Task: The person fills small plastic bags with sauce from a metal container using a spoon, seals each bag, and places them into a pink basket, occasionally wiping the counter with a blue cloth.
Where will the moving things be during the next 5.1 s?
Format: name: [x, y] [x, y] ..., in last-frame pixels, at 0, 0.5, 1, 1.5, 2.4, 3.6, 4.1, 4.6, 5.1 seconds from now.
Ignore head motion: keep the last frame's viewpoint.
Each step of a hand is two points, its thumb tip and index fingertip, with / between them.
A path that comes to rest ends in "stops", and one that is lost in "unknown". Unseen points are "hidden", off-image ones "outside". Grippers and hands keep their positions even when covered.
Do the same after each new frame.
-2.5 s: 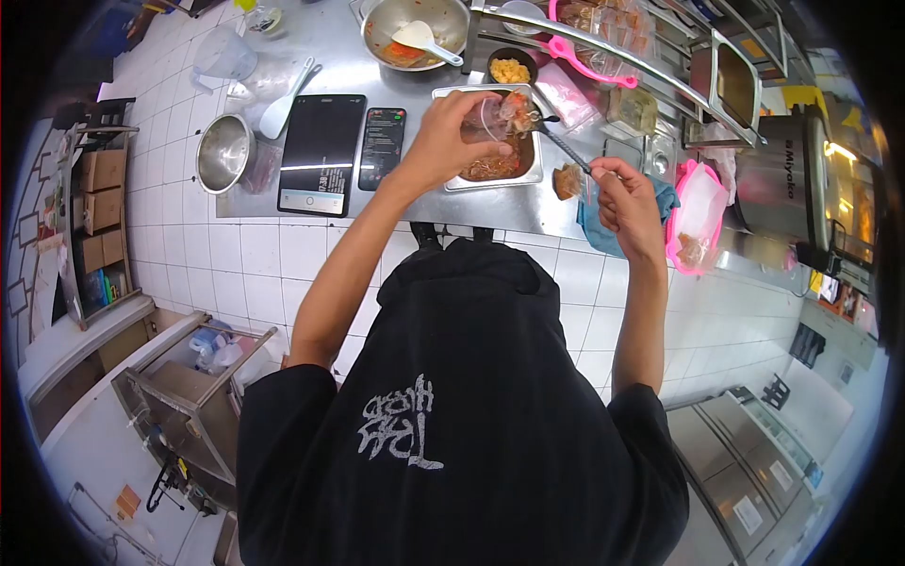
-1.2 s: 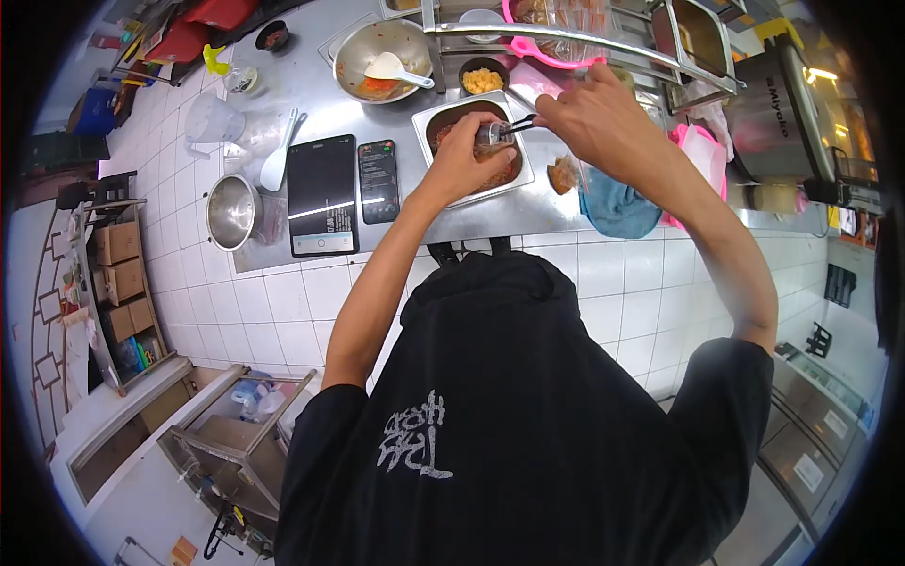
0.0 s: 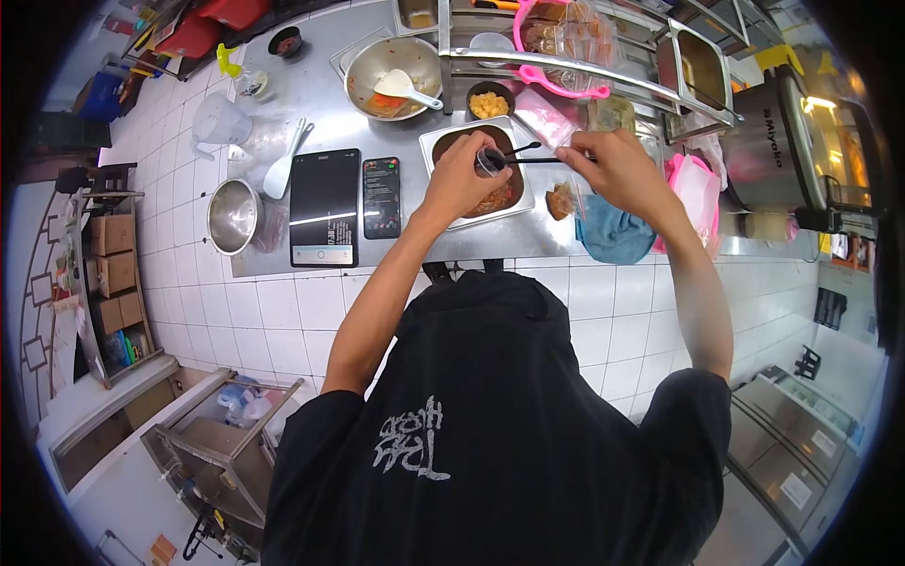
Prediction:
black long-handled ladle spoon: [526, 160] [521, 157] [545, 163] hidden hidden [513, 188] stops
small clear plastic bag: [489, 166] [486, 159] [441, 162] [458, 201] [527, 191] hidden hidden hidden hidden
blue cloth: [615, 231] [615, 231] [615, 231] [615, 231] [615, 231] [637, 215] stops
left hand: [508, 170]/[492, 147] [499, 164]/[485, 141] [466, 160]/[439, 139] [480, 205]/[517, 133] [519, 181]/[518, 167] [458, 184]/[471, 216] [463, 202]/[476, 224] [440, 223]/[450, 237] [416, 232]/[430, 244]
right hand: [563, 150]/[579, 154] [558, 150]/[577, 159] [587, 158]/[598, 179] [501, 175]/[488, 166] [559, 186]/[558, 184] [614, 210]/[622, 199] [592, 200]/[603, 192] [571, 134]/[579, 133] [568, 128]/[566, 132]

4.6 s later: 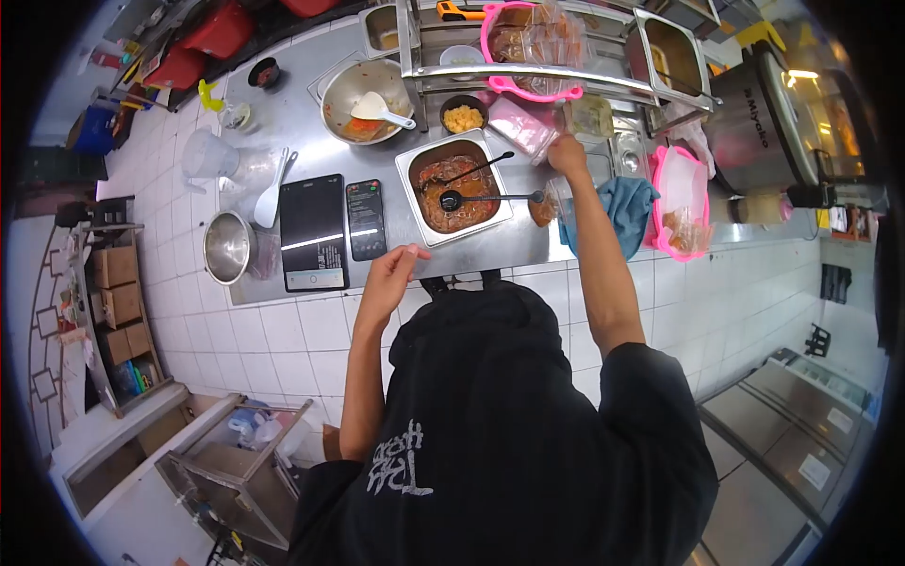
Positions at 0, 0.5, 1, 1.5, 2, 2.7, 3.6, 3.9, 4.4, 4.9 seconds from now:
stack of clear zip bags with pink strips: [522, 127] [520, 127] [525, 126] [552, 132] [551, 148] [565, 148] [585, 147] [631, 158] [537, 159] [536, 150]
left hand: [417, 243]/[430, 255] [396, 253]/[411, 263] [442, 217]/[452, 230] [562, 141]/[553, 127] [562, 134]/[557, 141] [568, 135]/[557, 134] [553, 159]/[570, 120] [547, 157]/[556, 113] [551, 118]/[544, 104] [458, 229]/[464, 222]
right hand: [549, 139]/[556, 136] [544, 133]/[543, 137] [547, 130]/[547, 136] [564, 125]/[566, 135] [565, 132]/[562, 141] [581, 145]/[584, 142] [598, 139]/[591, 140] [651, 157]/[644, 149] [535, 154]/[554, 159] [553, 150]/[561, 157]

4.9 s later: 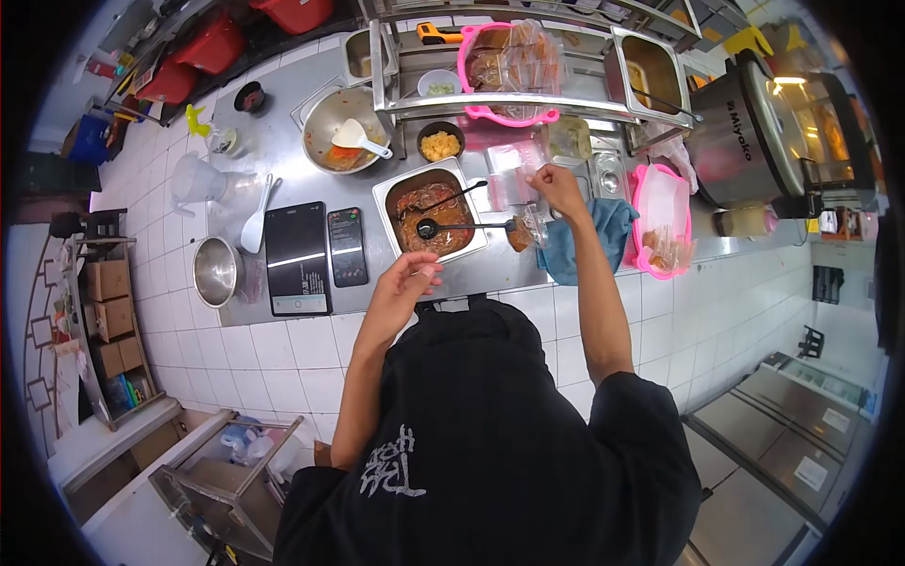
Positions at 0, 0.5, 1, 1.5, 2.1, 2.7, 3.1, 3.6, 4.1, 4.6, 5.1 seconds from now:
black long-handled ladle spoon: [464, 226] [464, 226] [464, 226] [464, 226] [464, 226] [464, 226] [464, 226] [459, 224] [451, 243] [481, 236] [485, 230]
small clear plastic bag: [527, 181] [533, 180] [564, 164] [473, 287] [464, 297] [443, 318] [434, 315] [394, 308] [395, 305] [393, 303] [387, 264]
left hand: [429, 263]/[435, 254] [486, 272]/[493, 261] [478, 284]/[483, 270] [473, 297]/[467, 289] [460, 307]/[454, 306] [439, 299]/[437, 284] [423, 304]/[420, 286] [415, 317]/[391, 289] [411, 309]/[390, 286] [408, 299]/[389, 283] [403, 274]/[388, 245]
right hand: [528, 175]/[537, 182] [548, 169]/[559, 172] [582, 170]/[580, 162] [475, 299]/[484, 296] [471, 310]/[474, 312] [458, 307]/[465, 308] [435, 312]/[441, 321] [475, 218]/[489, 201] [458, 244]/[459, 239] [497, 240]/[499, 247] [508, 240]/[505, 247]

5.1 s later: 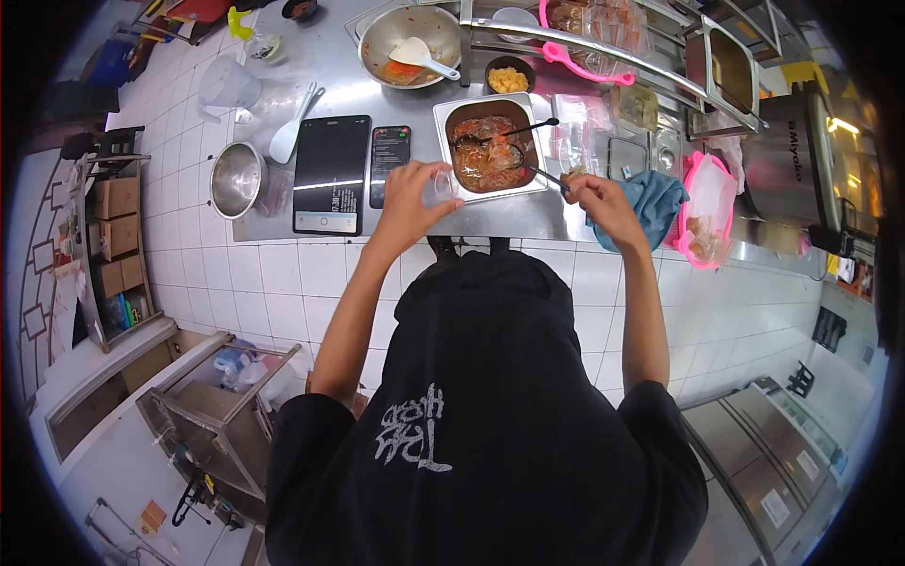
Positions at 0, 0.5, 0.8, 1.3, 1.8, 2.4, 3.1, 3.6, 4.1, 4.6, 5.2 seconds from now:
black long-handled ladle spoon: [544, 174] [554, 162] [548, 149] [539, 160] [513, 133] [529, 127] [552, 151] [525, 168] stops
small clear plastic bag: [443, 187] [469, 154] [485, 135] [504, 154] [495, 136] [494, 130] [463, 124] [509, 120] [522, 139] [556, 154] [726, 242]
left hand: [458, 200]/[448, 166] [480, 177]/[480, 131] [502, 161]/[491, 113] [505, 170]/[515, 130] [509, 138]/[508, 111] [509, 137]/[500, 112] [485, 117]/[466, 105] [530, 122]/[513, 101] [545, 127]/[540, 109] [531, 131]/[529, 124] [532, 147]/[538, 152]
right hand: [575, 187]/[570, 194] [590, 182]/[585, 188] [587, 175]/[579, 181] [579, 159]/[576, 157] [575, 149]/[566, 133] [596, 137]/[591, 130] [582, 159]/[590, 165] [535, 122]/[535, 113] [554, 127]/[555, 122] [582, 147]/[581, 146] [743, 249]/[742, 246]

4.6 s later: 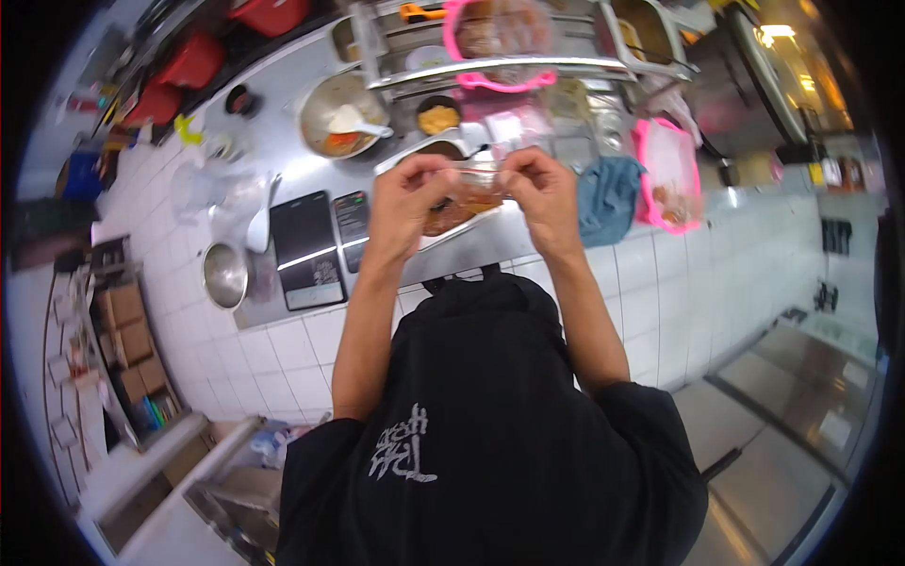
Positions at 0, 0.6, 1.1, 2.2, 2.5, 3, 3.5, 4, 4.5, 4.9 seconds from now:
small clear plastic bag: [477, 185] [692, 200] [685, 208] hidden hidden hidden hidden hidden hidden hidden
small clear plastic bag: hidden hidden hidden [534, 166] [519, 204] [446, 286] [439, 304] [426, 282] [441, 292] [435, 290]
left hand: [448, 172]/[446, 165] [457, 184]/[465, 186] [450, 205]/[462, 213] [447, 250]/[459, 248] [469, 256]/[461, 221] [437, 261]/[427, 247] [434, 298]/[434, 301] [418, 289]/[413, 292] [433, 288]/[430, 280] [446, 301]/[434, 254]
right hand: [496, 171]/[496, 169] [711, 200]/[710, 197] [675, 216]/[677, 221] [530, 151]/[539, 149] [527, 202]/[537, 201] [464, 280]/[469, 287] [441, 308]/[453, 313] [440, 281]/[448, 282] [456, 289]/[457, 286] [446, 294]/[455, 308]

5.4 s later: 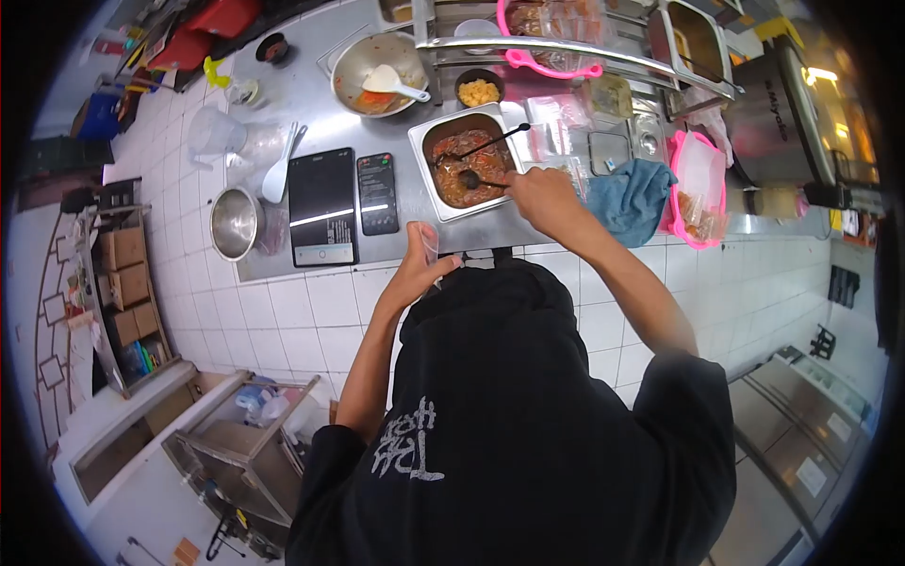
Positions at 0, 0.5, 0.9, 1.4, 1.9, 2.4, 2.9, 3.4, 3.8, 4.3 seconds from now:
black long-handled ladle spoon: [495, 184] [486, 187] [496, 188] [481, 199] [513, 189] [521, 184] [526, 184] [528, 172] [509, 139] [500, 138]
small clear plastic bag: [430, 249] [436, 232] [428, 228] [431, 228] [423, 228] [420, 203] [435, 182] [462, 171] [487, 154] [468, 151]
left hand: [457, 257]/[430, 231] [457, 239]/[436, 220] [449, 235]/[428, 214] [453, 236]/[432, 216] [446, 234]/[422, 212] [445, 214]/[415, 191] [447, 197]/[433, 162] [465, 187]/[477, 147] [500, 178]/[494, 141] [482, 152]/[470, 129]
right hand: [514, 191]/[522, 189] [504, 185]/[507, 183] [526, 185]/[522, 195] [498, 199]/[502, 195] [537, 185]/[533, 192] [548, 189]/[542, 193] [556, 190]/[549, 195] [573, 171]/[565, 175] [546, 132]/[543, 131] [557, 142]/[549, 131]

